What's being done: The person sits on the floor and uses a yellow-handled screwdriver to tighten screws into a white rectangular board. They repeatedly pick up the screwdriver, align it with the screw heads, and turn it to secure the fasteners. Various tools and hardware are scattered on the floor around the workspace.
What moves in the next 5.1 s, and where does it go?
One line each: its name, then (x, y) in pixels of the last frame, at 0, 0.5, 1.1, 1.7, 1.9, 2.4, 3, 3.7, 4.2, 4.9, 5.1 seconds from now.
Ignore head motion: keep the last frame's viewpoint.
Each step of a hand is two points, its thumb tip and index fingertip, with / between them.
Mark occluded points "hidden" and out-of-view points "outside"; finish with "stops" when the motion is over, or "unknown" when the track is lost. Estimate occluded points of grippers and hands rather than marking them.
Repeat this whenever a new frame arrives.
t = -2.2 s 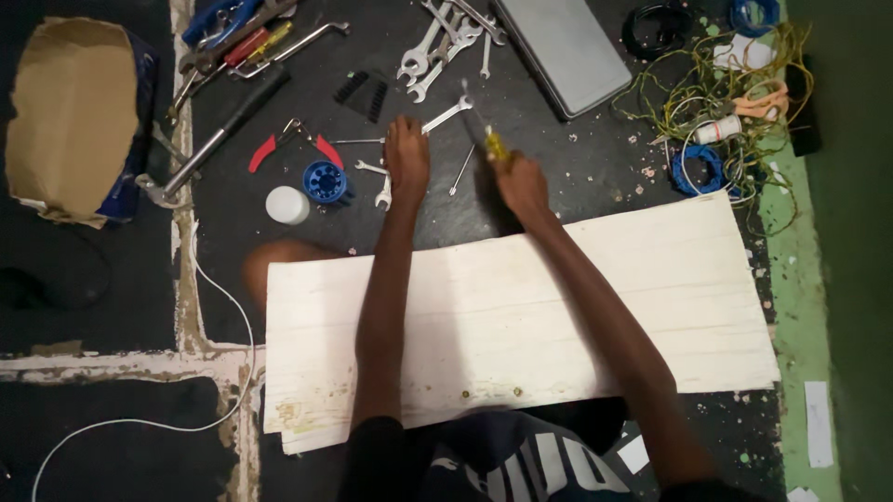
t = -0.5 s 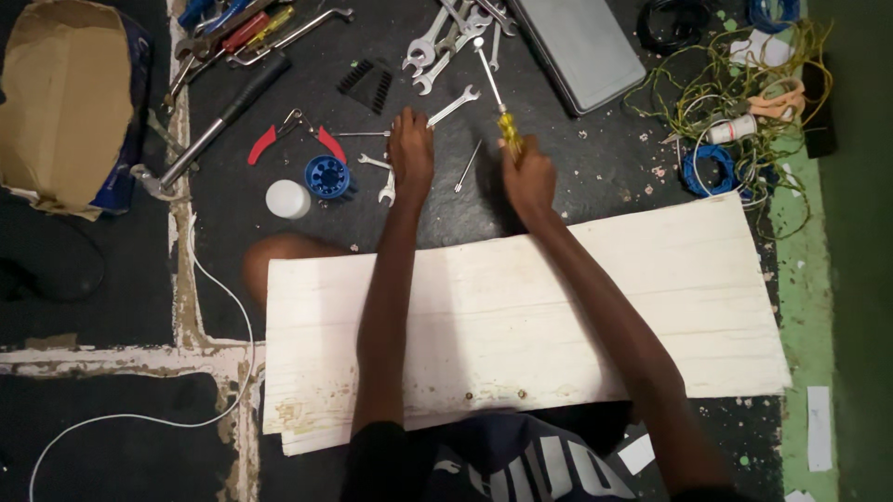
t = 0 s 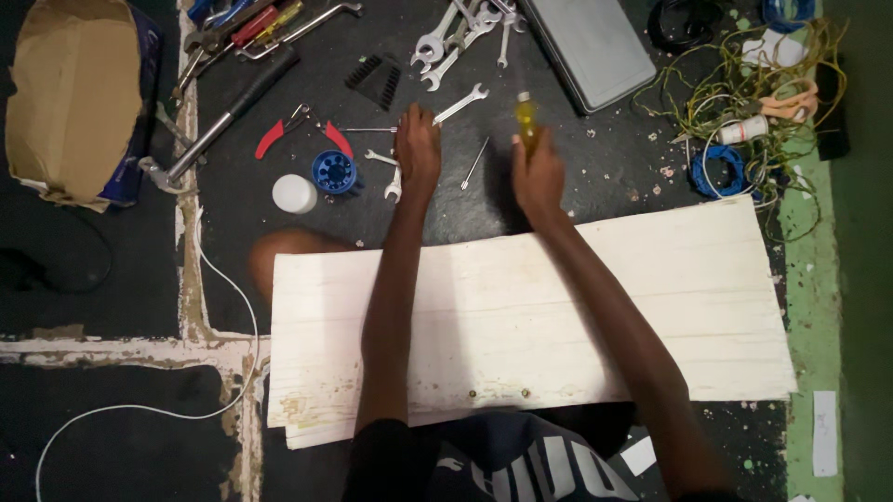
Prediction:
yellow-handled screwdriver: (523, 100) (529, 97) (535, 112) (551, 101) (558, 119) (541, 116) (506, 130) (502, 139) (507, 127) stops
medium silver open-ended wrench: (458, 106) (453, 101) (442, 119) (425, 120) (428, 152) stops
slim silver open-ended wrench: (504, 42) (504, 42) (504, 42) (504, 42) (504, 42) (479, 92) (460, 120) (456, 120) (462, 119) stops
left hand: (437, 126)/(430, 119) (436, 124)/(428, 118) (438, 141)/(421, 138) (429, 136)/(426, 134) (501, 109)/(498, 94) (479, 138)/(481, 115) (442, 144)/(445, 132) (440, 137)/(443, 131) (437, 148)/(436, 129) (442, 150)/(436, 136) (439, 146)/(435, 136)
right hand: (517, 139)/(534, 134) (524, 134)/(538, 135) (531, 135)/(536, 150) (546, 129)/(544, 150) (554, 138)/(547, 155) (538, 137)/(535, 156) (514, 153)/(525, 157) (509, 159)/(524, 166) (513, 155)/(528, 161) stops

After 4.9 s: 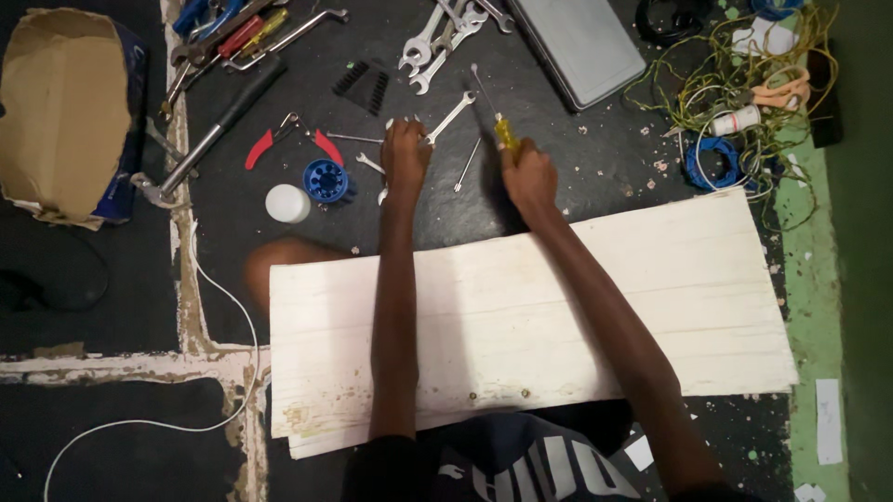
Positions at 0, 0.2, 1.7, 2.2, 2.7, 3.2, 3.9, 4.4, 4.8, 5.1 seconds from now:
yellow-handled screwdriver: (500, 121) (497, 126) (515, 102) (521, 119) (507, 124) (499, 128) (502, 122) (503, 114) (508, 113) (492, 134)
slim silver open-ended wrench: (449, 117) (448, 120) (444, 119) (452, 124) (441, 146) (441, 146) (441, 146) (441, 146) (441, 146) hidden
small silver open-ended wrench: (449, 13) (449, 13) (449, 13) (449, 13) (449, 13) (449, 13) (448, 4) (447, 71) (456, 141) (449, 145)
left hand: (429, 148)/(422, 134) (425, 144)/(421, 134) (424, 145)/(421, 135) (437, 145)/(431, 143) (421, 185)/(415, 188) (431, 155)/(427, 140) (469, 19)/(450, 28) (438, 77)/(437, 85) (441, 150)/(441, 160) (441, 149)/(438, 143)
right hand: (503, 147)/(519, 154) (502, 149)/(519, 155) (517, 142)/(533, 134) (517, 149)/(532, 148) (510, 150)/(526, 148) (506, 155)/(522, 147) (506, 146)/(521, 140) (509, 141)/(526, 131) (517, 140)/(530, 137) (505, 151)/(516, 152)

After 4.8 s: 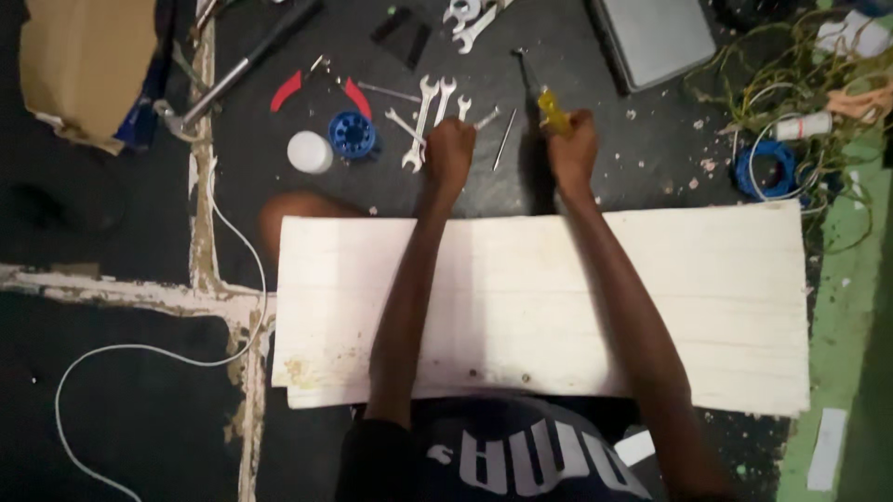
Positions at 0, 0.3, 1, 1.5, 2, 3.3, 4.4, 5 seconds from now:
yellow-handled screwdriver: (544, 96) (523, 119) (576, 94) (556, 92) (585, 68) (552, 114) (554, 105) (552, 101)
small silver open-ended wrench: (484, 121) (477, 124) (483, 115) (486, 146) stops
tarnished brassy open-ended wrench: hidden hidden hidden outside (501, 4) (506, 87) (479, 116) (478, 129)
left hand: (468, 129)/(466, 139) (468, 128)/(465, 120) (472, 115)/(469, 106) (516, 22)/(500, 5) (495, 37)/(496, 24) (486, 96)/(482, 87) (470, 128)/(463, 124) (474, 57)/(474, 39)
right hand: (550, 127)/(564, 125) (535, 139)/(547, 141) (586, 113)/(578, 134) (570, 116)/(565, 135) (593, 92)/(581, 111) (565, 141)/(564, 150) (566, 131)/(571, 138) (566, 129)/(567, 135)

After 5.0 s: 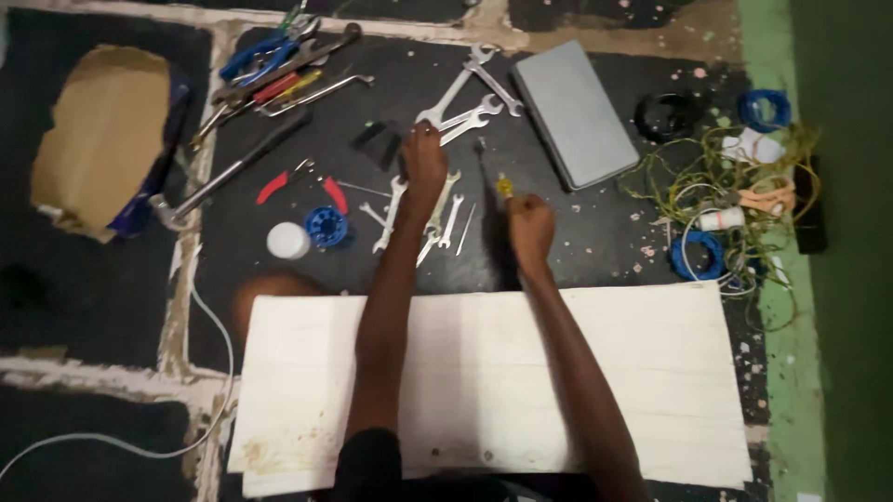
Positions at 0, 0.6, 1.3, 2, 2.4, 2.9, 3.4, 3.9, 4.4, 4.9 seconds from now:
yellow-handled screwdriver: (501, 179) (502, 177) (510, 171) (495, 179) (493, 183) (492, 182) (497, 177) (527, 165) (530, 164) (520, 165)
long silver open-ended wrench: (458, 131) (461, 144) (460, 154) (451, 159) (438, 163) stops
large silver open-ended wrench: (455, 88) (455, 88) (455, 88) (455, 88) (455, 88) (455, 88) (435, 99) (423, 138) (472, 166) (449, 178)
left hand: (438, 147)/(437, 133) (434, 159)/(433, 146) (428, 175)/(431, 162) (431, 181)/(421, 164) (431, 191)/(417, 178) (445, 134)/(426, 119) (421, 140)/(403, 102) (417, 153)/(405, 149) (457, 179)/(449, 162) (416, 200)/(418, 180)
right hand: (513, 200)/(516, 206) (511, 197)/(514, 201) (522, 188)/(508, 208) (510, 195)/(512, 204) (507, 196)/(510, 205) (508, 197)/(511, 205) (513, 192)/(513, 200) (541, 186)/(523, 201) (539, 184)/(524, 198) (523, 185)/(519, 200)

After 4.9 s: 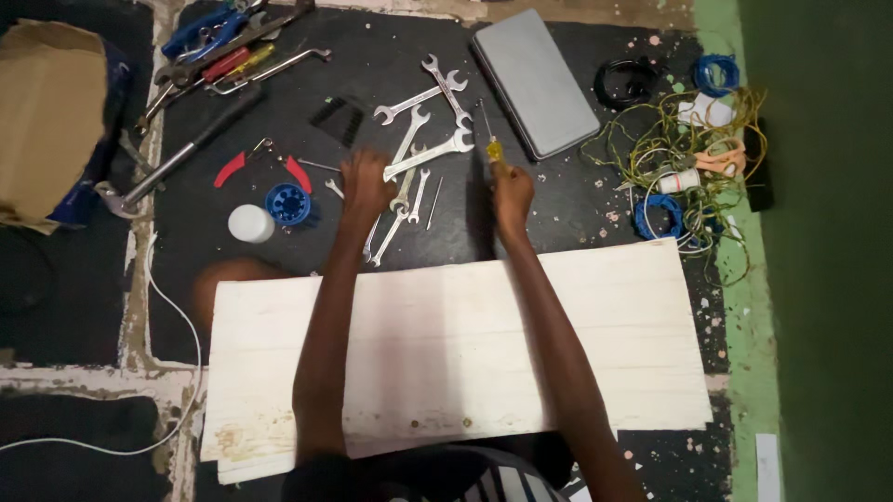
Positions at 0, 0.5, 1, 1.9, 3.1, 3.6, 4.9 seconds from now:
yellow-handled screwdriver: (493, 142) (498, 134) (485, 144) (437, 182) (456, 140) (435, 168) (496, 157)
left hand: (390, 183)/(391, 162) (398, 176)/(390, 161) (399, 180)/(387, 165) (339, 164)/(340, 155) (397, 193)/(380, 166) (372, 182)/(367, 166) (381, 168)/(361, 147)
right hand: (497, 162)/(493, 177) (501, 168)/(502, 172) (486, 175)/(497, 179) (453, 197)/(470, 195) (456, 172)/(473, 156) (447, 193)/(459, 177) (504, 173)/(518, 179)

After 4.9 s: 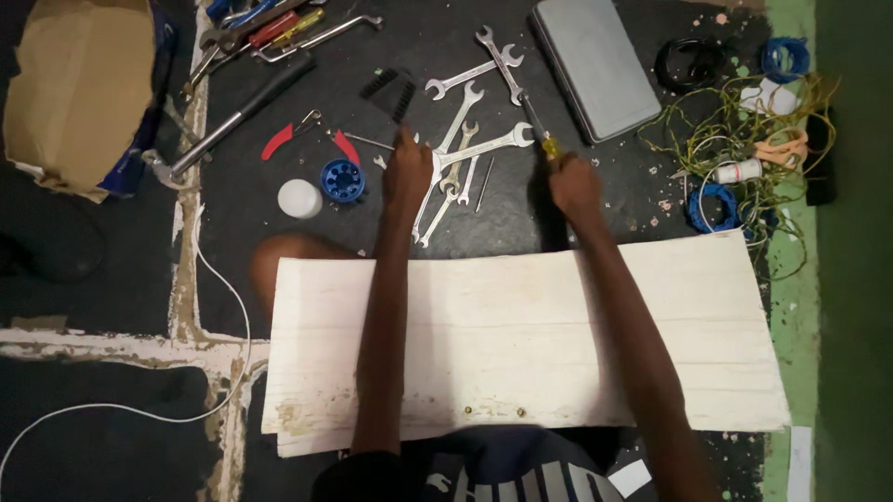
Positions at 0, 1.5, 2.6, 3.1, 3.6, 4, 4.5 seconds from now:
yellow-handled screwdriver: (546, 138) (570, 19) (501, 107) (540, 89) (549, 84) (543, 90) (540, 105)
large silver open-ended wrench: (480, 149) (472, 153) (469, 149) (475, 146) (475, 143) (477, 142) (464, 120)
left hand: (425, 146)/(405, 122) (423, 146)/(414, 142) (428, 150)/(415, 141) (435, 153)/(417, 140) (444, 167)/(427, 143) (448, 165)/(431, 149) (452, 151)/(428, 139)
right hand: (554, 156)/(566, 163) (571, 62)/(572, 50) (516, 128)/(528, 108) (544, 113)/(562, 100) (551, 106)/(561, 102) (548, 112)/(560, 111) (537, 132)/(554, 120)

